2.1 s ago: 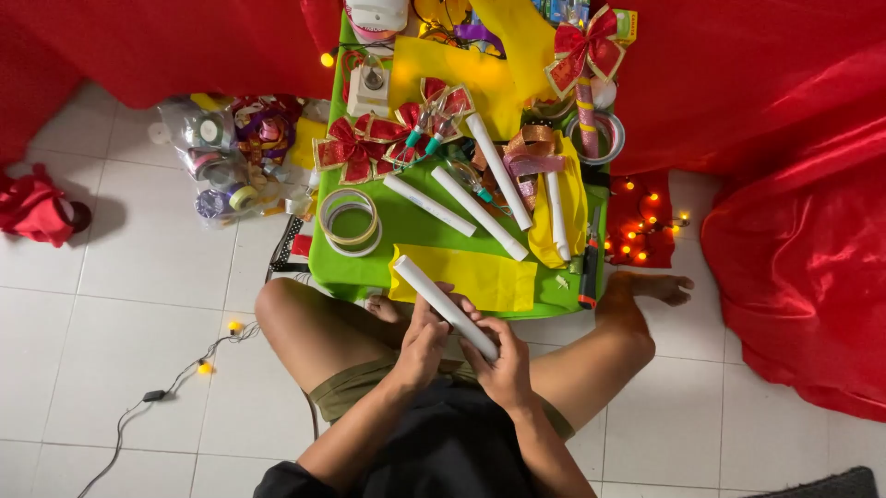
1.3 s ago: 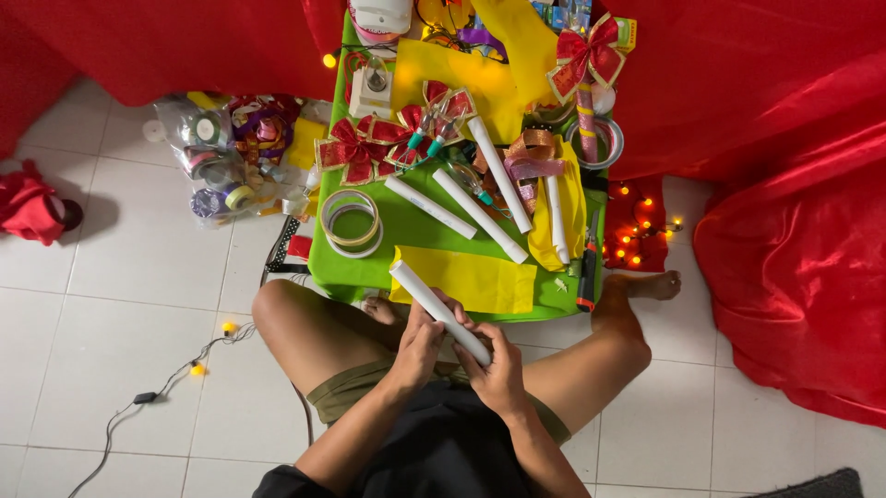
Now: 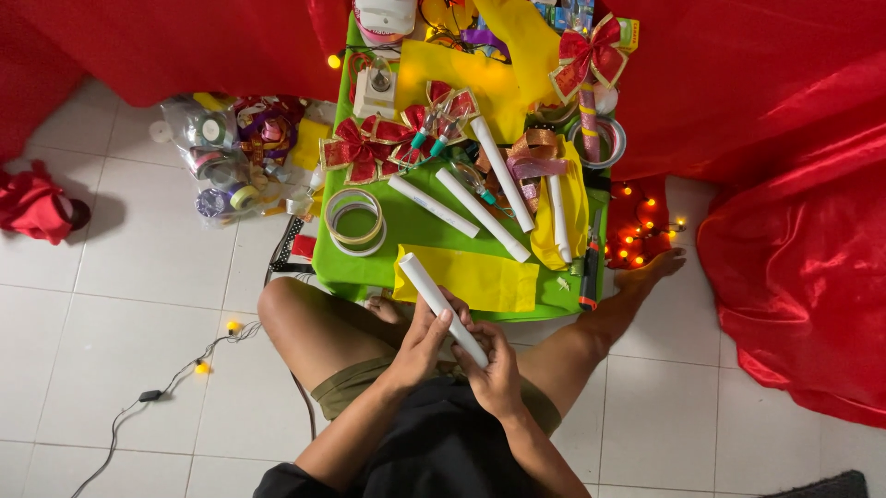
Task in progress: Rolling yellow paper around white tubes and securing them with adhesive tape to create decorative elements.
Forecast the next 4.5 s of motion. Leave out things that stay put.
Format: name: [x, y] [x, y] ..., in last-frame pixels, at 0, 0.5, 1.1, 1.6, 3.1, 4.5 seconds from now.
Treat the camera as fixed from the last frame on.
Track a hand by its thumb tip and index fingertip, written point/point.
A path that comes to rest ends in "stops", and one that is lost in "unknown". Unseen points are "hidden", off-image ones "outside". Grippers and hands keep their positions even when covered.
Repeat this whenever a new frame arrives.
white paper tube: [443, 310] [450, 309] [449, 311] [450, 311] [449, 312] [464, 303]
left hand: [448, 311]/[456, 305] [457, 316]/[461, 285] [454, 324]/[463, 304] [453, 328]/[463, 306] [450, 322]/[463, 308] [468, 319]/[471, 276]

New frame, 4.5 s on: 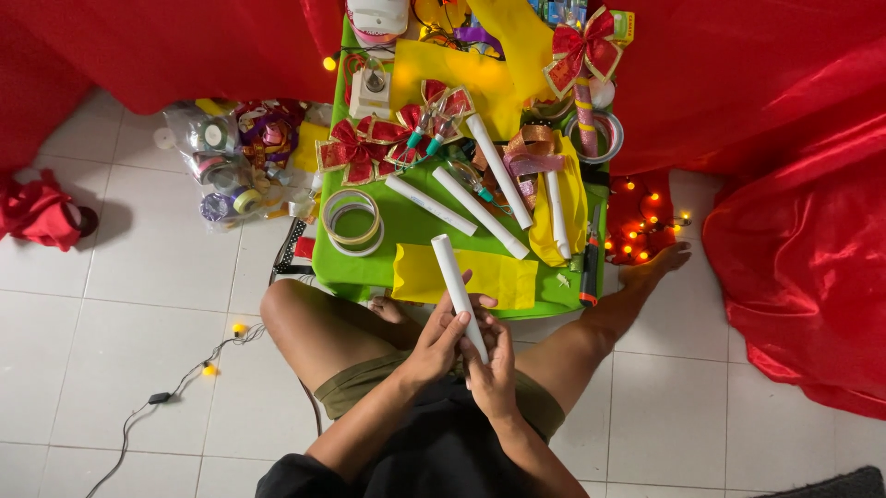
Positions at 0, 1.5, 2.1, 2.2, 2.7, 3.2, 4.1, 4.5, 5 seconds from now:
white paper tube: [461, 299] [482, 288] [616, 297] [626, 302] [630, 311] [622, 307] [614, 308] [643, 321] [667, 336]
left hand: [465, 315]/[468, 271] [482, 302]/[480, 303] [548, 289]/[552, 284] [560, 281]/[560, 282] [568, 273]/[573, 275] [565, 272]/[576, 267] [570, 281]/[569, 277] [575, 278]/[574, 277] [569, 277]/[574, 272]
right hand: [466, 340]/[473, 322] [488, 326]/[508, 312] [595, 333]/[621, 329] [605, 337]/[629, 335] [608, 344]/[632, 343] [603, 343]/[625, 340] [597, 343]/[620, 340] [619, 355]/[642, 351] [565, 427]/[553, 425]

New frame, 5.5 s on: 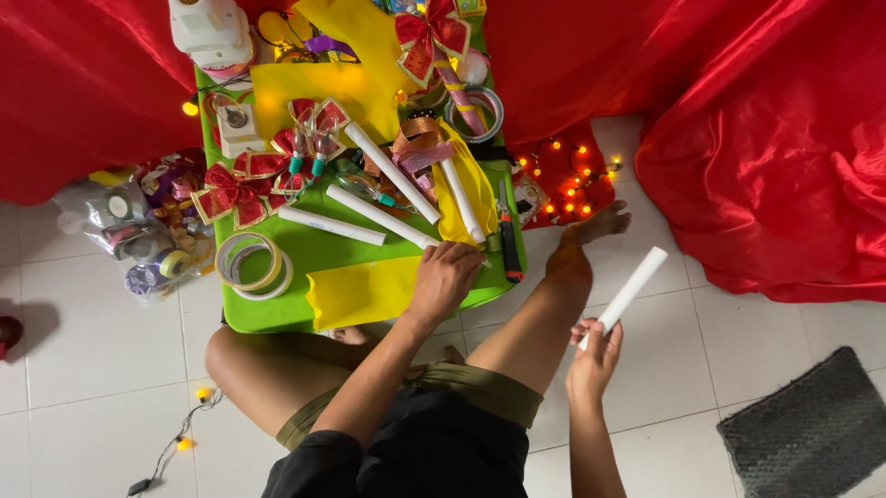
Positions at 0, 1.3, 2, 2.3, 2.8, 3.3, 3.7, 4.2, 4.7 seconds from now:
white paper tube: [623, 297] [514, 271] [525, 254] [528, 263] [378, 282] [365, 280] [366, 280] [377, 276] [364, 278]
left hand: [479, 265]/[481, 262] [483, 264]/[471, 241] [480, 263]/[464, 254] [456, 262]/[448, 259] [355, 316]/[352, 310] [354, 317]/[349, 312] [357, 293]/[360, 288] [354, 282]/[355, 276] [353, 291]/[356, 281]
right hand: [599, 325]/[605, 315] [519, 301]/[532, 284] [519, 274]/[501, 268] [525, 288]/[513, 286] [414, 288]/[410, 274] [401, 280]/[391, 266] [401, 280]/[397, 265] [474, 276]/[474, 265] [395, 282]/[396, 268]

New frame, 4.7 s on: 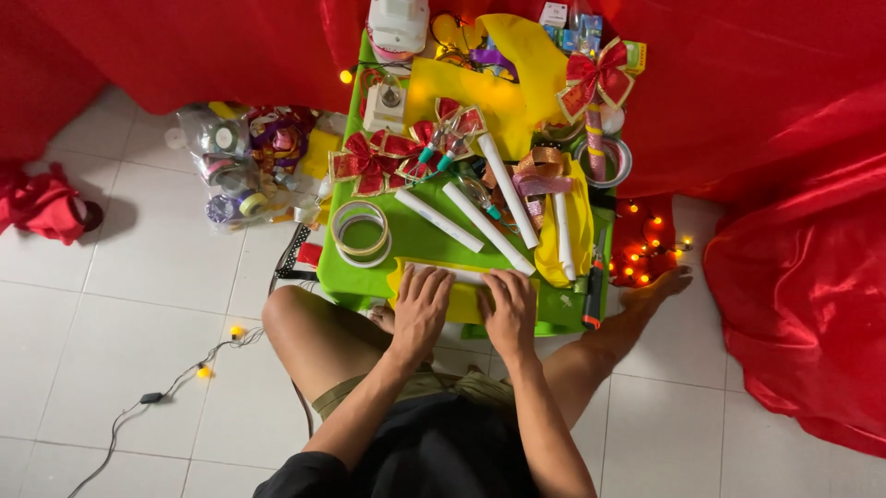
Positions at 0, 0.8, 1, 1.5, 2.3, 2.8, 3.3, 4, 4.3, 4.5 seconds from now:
right hand: [477, 290]/[483, 277] [481, 290]/[481, 277] [480, 289]/[480, 276] [463, 289]/[469, 256] [459, 290]/[466, 269] [458, 289]/[465, 270] [458, 285]/[465, 275] [461, 284]/[467, 275] stops

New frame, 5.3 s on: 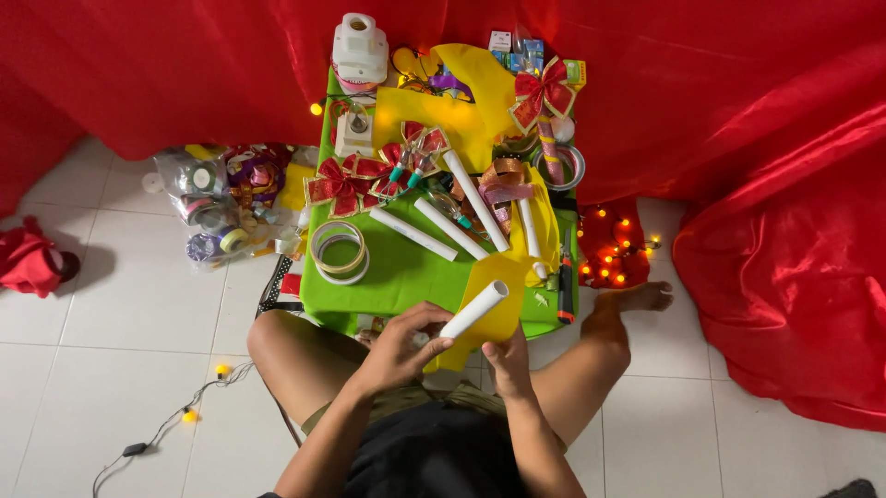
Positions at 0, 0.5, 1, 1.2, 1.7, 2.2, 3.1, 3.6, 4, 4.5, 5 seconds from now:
white paper tube: [468, 317] [447, 331] [443, 326] [444, 325] [452, 328] [455, 329] [456, 329] [460, 331] [458, 330] [458, 334] [448, 349]
yellow paper strip: [485, 313] [474, 334] [470, 330] [470, 330] [476, 330] [478, 325] [476, 326] [475, 327] [472, 325] [469, 331] [451, 346]
left hand: [452, 341]/[459, 321] [446, 346]/[452, 331] [442, 342]/[437, 315] [443, 341]/[435, 314] [451, 345]/[444, 312] [454, 346]/[451, 315] [449, 346]/[450, 313] [455, 345]/[453, 315] [454, 345]/[452, 319] [457, 349]/[458, 321] [438, 331]/[436, 308]
right hand: [481, 344]/[498, 301] [497, 315]/[484, 295] [496, 313]/[475, 296] [489, 314]/[472, 296] [487, 322]/[482, 300] [488, 324]/[483, 303] [483, 316]/[482, 297] [486, 317]/[487, 299] [475, 318]/[475, 298] [459, 326]/[464, 306] [442, 349]/[440, 326]

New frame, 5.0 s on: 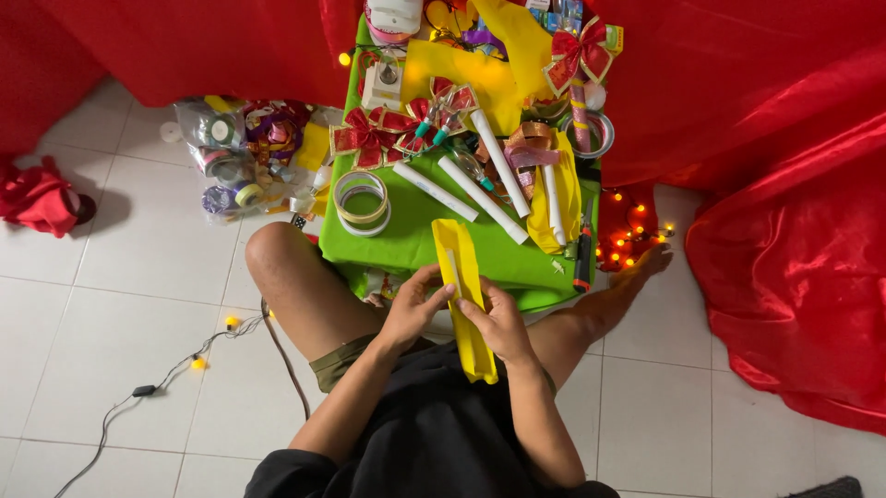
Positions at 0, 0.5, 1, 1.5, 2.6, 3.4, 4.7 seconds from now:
white paper tube: [462, 303] [439, 289] [415, 272] [421, 270] [429, 271] stops
yellow paper strip: [465, 300] [441, 285] [419, 266] [424, 263] [436, 256] [427, 254] [436, 258]
left hand: [453, 285]/[452, 264] [428, 268]/[425, 256] [400, 256]/[387, 248] [409, 258]/[392, 244] [439, 281]/[407, 235] [433, 278]/[406, 234] [441, 284]/[413, 230]
right hand: [457, 300]/[456, 278] [456, 309]/[458, 287] [474, 303]/[477, 294] [457, 296]/[453, 283] [455, 292]/[463, 274] [456, 302]/[465, 279] [481, 288]/[482, 287]

